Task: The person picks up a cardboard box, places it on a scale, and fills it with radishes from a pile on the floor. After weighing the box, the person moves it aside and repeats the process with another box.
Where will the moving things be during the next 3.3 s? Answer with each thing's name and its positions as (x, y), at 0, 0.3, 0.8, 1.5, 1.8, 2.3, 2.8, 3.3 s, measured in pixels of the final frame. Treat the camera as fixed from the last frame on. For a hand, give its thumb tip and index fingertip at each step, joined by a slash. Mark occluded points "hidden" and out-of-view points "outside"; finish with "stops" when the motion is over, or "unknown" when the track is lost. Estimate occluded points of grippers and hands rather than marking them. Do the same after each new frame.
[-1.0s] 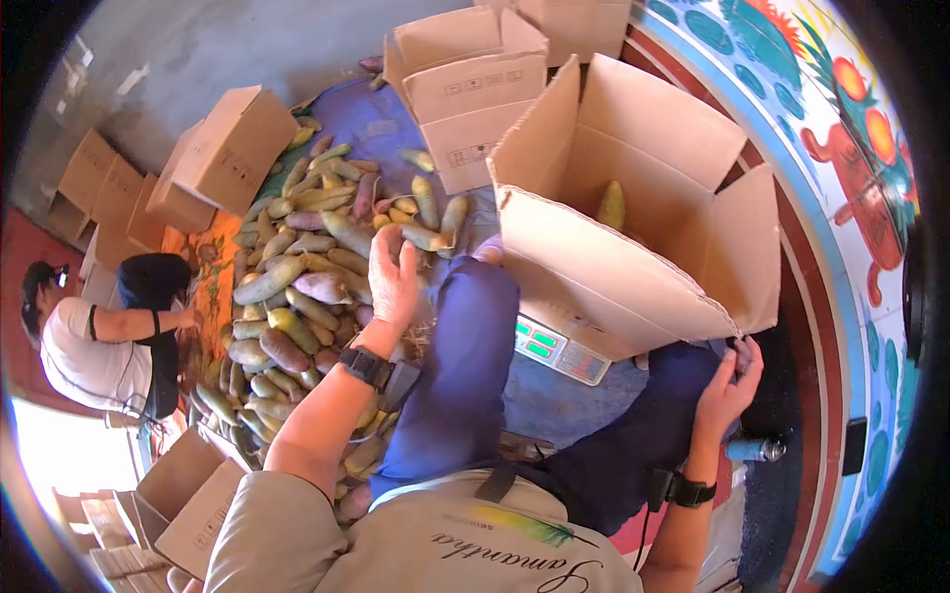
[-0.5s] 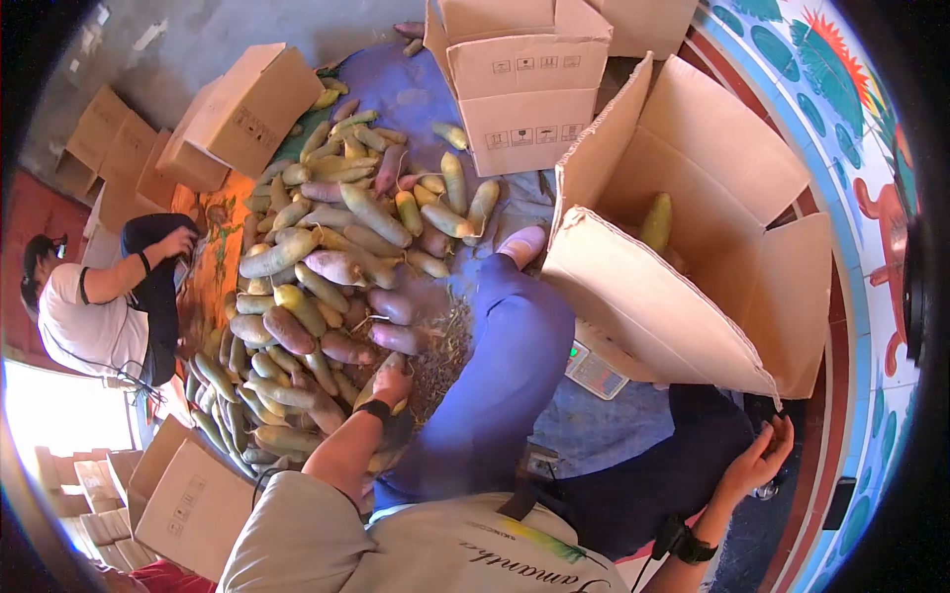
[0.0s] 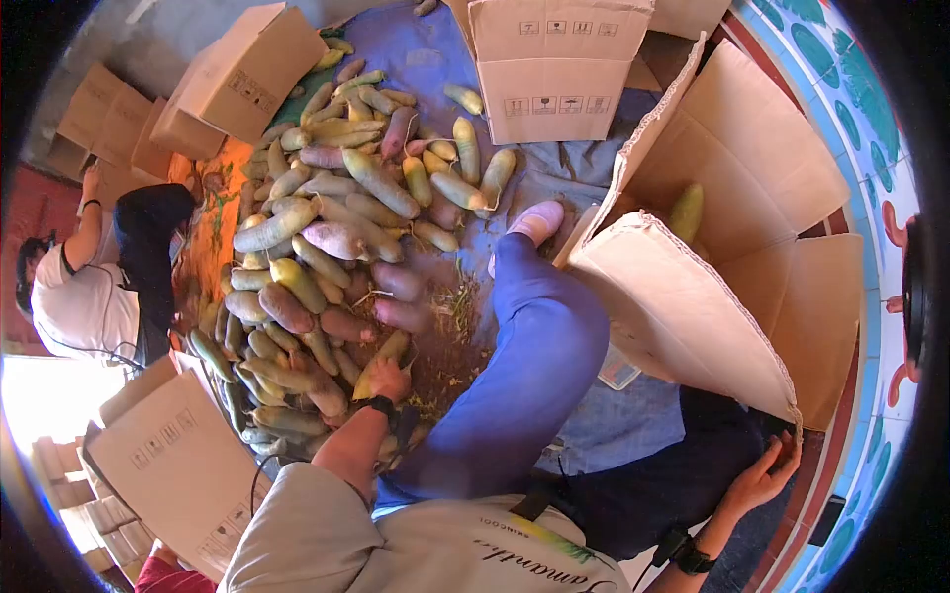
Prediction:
large pale green radish: (384, 362) (386, 359) (386, 362) (387, 251) (580, 101) (777, 261) (751, 304) (751, 304)
left hand: (405, 375)/(391, 358) (382, 378)/(369, 365) (388, 387)/(363, 376) (378, 297)/(385, 290) (534, 232)/(501, 146) (760, 261)/(769, 207) (724, 255)/(767, 212) (617, 281)/(604, 201)

